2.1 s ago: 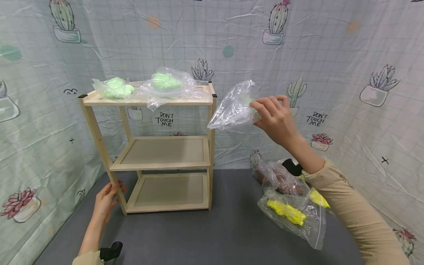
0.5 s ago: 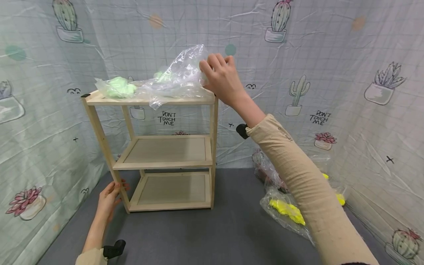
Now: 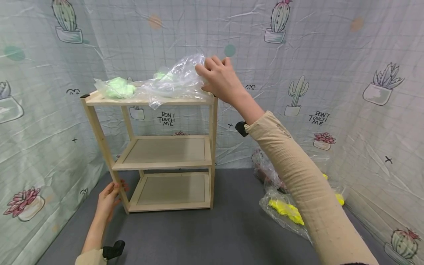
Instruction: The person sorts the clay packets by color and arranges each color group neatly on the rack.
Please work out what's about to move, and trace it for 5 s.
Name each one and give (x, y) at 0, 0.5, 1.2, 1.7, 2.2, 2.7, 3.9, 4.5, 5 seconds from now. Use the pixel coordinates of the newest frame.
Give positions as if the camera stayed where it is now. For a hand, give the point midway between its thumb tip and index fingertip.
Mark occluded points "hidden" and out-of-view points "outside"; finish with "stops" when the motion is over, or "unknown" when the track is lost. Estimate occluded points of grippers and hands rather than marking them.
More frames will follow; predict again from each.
right hand: (199, 80) (195, 88) (199, 91) (214, 94) (231, 116) (250, 155) (296, 205) (295, 217) (292, 221)

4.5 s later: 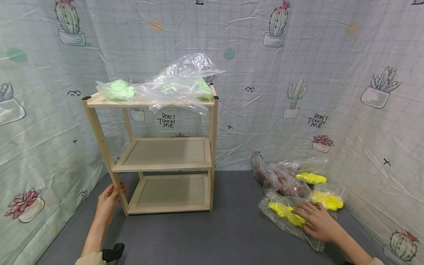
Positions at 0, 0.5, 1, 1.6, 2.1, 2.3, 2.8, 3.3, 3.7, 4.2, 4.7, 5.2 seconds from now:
long yellow clay in clear bag: (288, 213) (287, 212) (285, 214) (283, 215) (279, 215) (276, 214) (266, 208) (255, 202) (244, 190) (221, 176) (198, 169) (190, 156)
right hand: (295, 219) (291, 223) (287, 223) (286, 225) (280, 224) (278, 222) (270, 217) (259, 212) (250, 204) (225, 190) (199, 181) (183, 161)

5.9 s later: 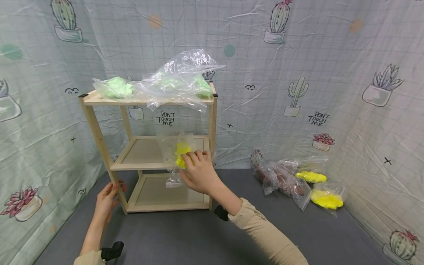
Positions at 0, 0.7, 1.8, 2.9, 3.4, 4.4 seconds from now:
long yellow clay in clear bag: (183, 155) (181, 155) (142, 151) (138, 150) stops
right hand: (179, 164) (179, 170) (134, 165) (138, 166) (169, 176) (267, 198)

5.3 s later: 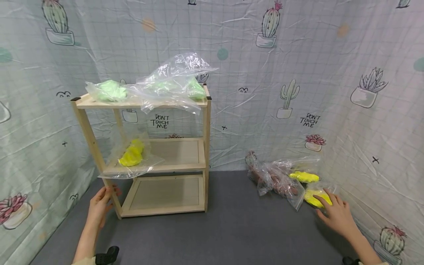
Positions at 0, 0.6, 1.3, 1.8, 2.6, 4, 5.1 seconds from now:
oval yellow clay in clear bag: (319, 198) (319, 198) (317, 198) (316, 202) (312, 208) (296, 203) (252, 200)
right hand: (315, 204) (320, 199) (318, 201) (318, 206) (315, 215) (302, 209) (255, 204)

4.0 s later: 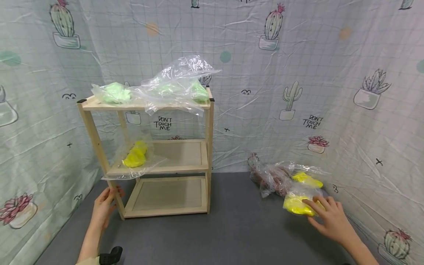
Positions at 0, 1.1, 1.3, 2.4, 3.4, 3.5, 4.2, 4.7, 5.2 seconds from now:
oval yellow clay in clear bag: (299, 205) (255, 202) (243, 200) (195, 188) (164, 154) (162, 154) (159, 152) stops
right hand: (305, 210) (258, 205) (246, 203) (198, 193) (164, 160) stops

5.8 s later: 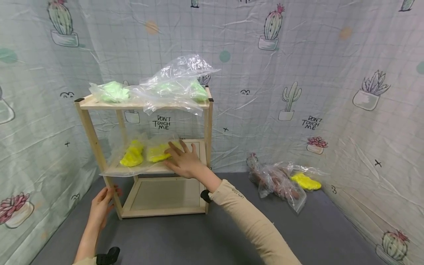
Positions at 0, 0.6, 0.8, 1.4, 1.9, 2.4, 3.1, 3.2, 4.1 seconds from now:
right hand: (162, 157) (176, 168) (189, 179) (237, 193) (271, 194) (302, 187) (306, 176) (305, 176) (299, 185)

